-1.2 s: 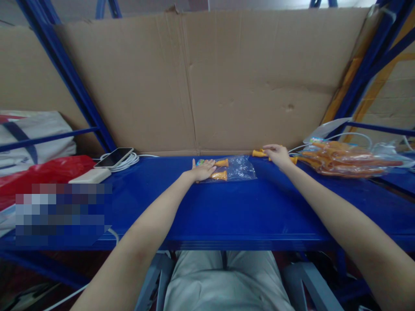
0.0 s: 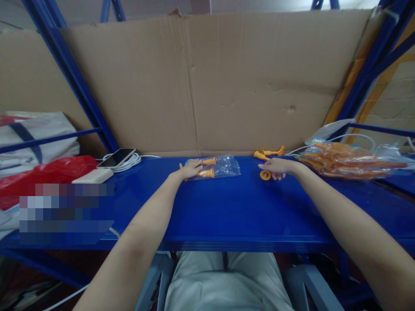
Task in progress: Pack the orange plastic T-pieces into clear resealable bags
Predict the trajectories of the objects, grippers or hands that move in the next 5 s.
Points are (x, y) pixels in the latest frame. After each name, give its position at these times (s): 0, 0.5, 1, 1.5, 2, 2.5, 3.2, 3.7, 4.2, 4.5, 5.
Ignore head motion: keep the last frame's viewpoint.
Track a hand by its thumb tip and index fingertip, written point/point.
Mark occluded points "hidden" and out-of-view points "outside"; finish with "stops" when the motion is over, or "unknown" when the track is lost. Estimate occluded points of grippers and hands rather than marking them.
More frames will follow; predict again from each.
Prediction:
clear resealable bag: (211, 168) (211, 168) (211, 168) (212, 171) (212, 173) (221, 176) (230, 179) (231, 178) stops
orange plastic T-piece: (267, 173) (259, 173) (258, 173) (259, 174) (257, 168) (249, 172) (248, 172) (243, 172) (233, 169) stops
left hand: (202, 164)/(203, 160) (203, 165)/(202, 160) (202, 165)/(203, 161) (202, 162)/(205, 165) (204, 163)/(205, 169) (212, 166)/(212, 168) (219, 163)/(217, 161) (220, 163)/(218, 160) (217, 159)/(216, 159) (213, 156)/(214, 156) (210, 155)/(213, 156)
right hand: (257, 165)/(266, 176) (261, 166)/(263, 168) (266, 169)/(259, 169) (268, 173)/(264, 173) (266, 168)/(265, 169) (258, 172)/(257, 175) (252, 173)/(256, 174) (250, 174)/(251, 176) (240, 169)/(237, 162) (241, 169)/(240, 163) (241, 167)/(243, 168)

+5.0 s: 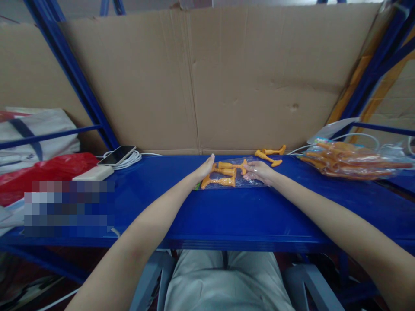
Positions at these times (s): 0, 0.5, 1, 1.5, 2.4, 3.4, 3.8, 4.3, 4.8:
clear resealable bag: (230, 175) (230, 174) (229, 174) (229, 174) (227, 175) (224, 170) (219, 168) (217, 168) (222, 169)
orange plastic T-piece: (232, 166) (230, 164) (228, 165) (228, 165) (226, 165) (219, 165) (215, 163) (213, 162) (220, 164)
orange plastic T-piece: (267, 157) (267, 157) (267, 157) (267, 157) (267, 157) (267, 158) (267, 158) (264, 160) (246, 167)
left hand: (211, 153)/(214, 155) (211, 153)/(215, 155) (208, 151)/(213, 152) (207, 151)/(214, 152) (217, 157)/(221, 161) (212, 162)/(213, 160) (207, 161)/(209, 158) (203, 162)/(207, 157) (210, 162)/(213, 159)

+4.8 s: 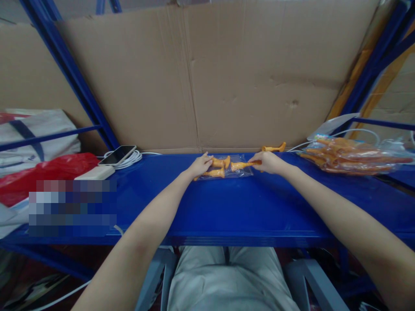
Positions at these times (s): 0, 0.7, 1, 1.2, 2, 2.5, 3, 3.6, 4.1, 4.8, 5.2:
orange plastic T-piece: (246, 164) (243, 167) (239, 169) (238, 169) (227, 169) (224, 168) stops
left hand: (210, 161)/(214, 157) (217, 157)/(220, 158) (221, 159)/(220, 157) (226, 163)/(219, 157) (217, 152)/(219, 152) (217, 157)/(217, 154) unknown
right hand: (255, 165)/(248, 165) (247, 170)/(242, 169) (243, 171)/(241, 172) (243, 170)/(240, 171) (238, 173)/(232, 170) (261, 153)/(254, 152) (273, 154)/(271, 147) (270, 151)/(271, 147) (268, 150)/(269, 146) (269, 148)/(270, 146) (270, 146)/(270, 143)

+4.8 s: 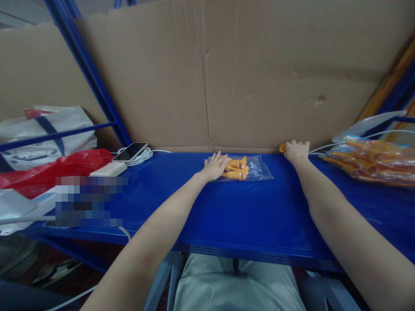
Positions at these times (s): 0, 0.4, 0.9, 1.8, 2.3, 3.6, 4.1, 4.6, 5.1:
clear resealable bag: (240, 168) (240, 168) (240, 168) (245, 172) (247, 172) (248, 173) (245, 174) (244, 171) (241, 171)
orange plastic T-piece: (290, 148) (291, 146) (279, 141) (281, 179) (285, 178) (264, 177) (260, 177) (252, 170) (249, 169)
left hand: (227, 158)/(226, 155) (227, 158)/(227, 155) (228, 158)/(228, 155) (234, 158)/(234, 156) (234, 159)/(235, 156) (246, 169)/(243, 152) (242, 166)/(242, 151) (233, 154)/(232, 145) (219, 146)/(219, 145)
right hand: (286, 149)/(286, 147) (287, 147)/(287, 144) (274, 145)/(270, 140) (267, 183)/(268, 183) (265, 169)/(261, 173) (258, 175)/(249, 170) (263, 166)/(264, 169) (259, 168)/(263, 174) (258, 171)/(259, 170)

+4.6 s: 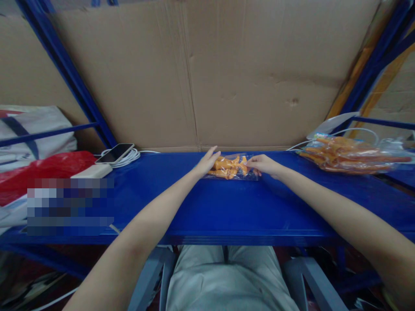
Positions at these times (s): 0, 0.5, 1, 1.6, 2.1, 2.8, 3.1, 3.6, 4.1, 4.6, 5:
clear resealable bag: (230, 168) (227, 168) (227, 169) (227, 169) (229, 175) (237, 177) (234, 181) (233, 180) (234, 183) stops
left hand: (220, 152)/(219, 144) (206, 145)/(207, 144) (213, 155)/(212, 149) (215, 157)/(219, 150) (223, 163)/(222, 157) (223, 160)/(221, 154) (218, 158)/(217, 158) (213, 158)/(214, 158) (215, 164)/(220, 159) (213, 165)/(218, 161) (212, 167)/(214, 164)
right hand: (244, 164)/(247, 169) (243, 167)/(243, 166) (238, 169)/(242, 174) (244, 163)/(242, 173) (255, 159)/(255, 161) (252, 161)/(252, 162) (248, 159)/(250, 158) (249, 160)/(251, 158) (247, 162)/(245, 160) (249, 164)/(248, 161) (251, 165)/(252, 163)

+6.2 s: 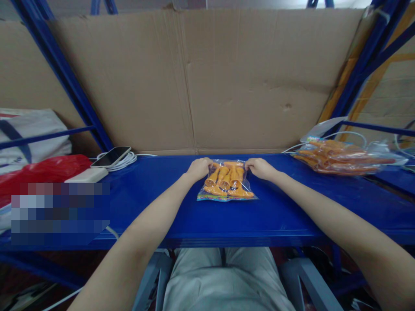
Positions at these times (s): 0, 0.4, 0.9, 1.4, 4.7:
left hand: (206, 167)/(211, 170) (206, 167)/(210, 170) (205, 167)/(210, 170) (209, 165)/(211, 168) (183, 153)/(182, 145)

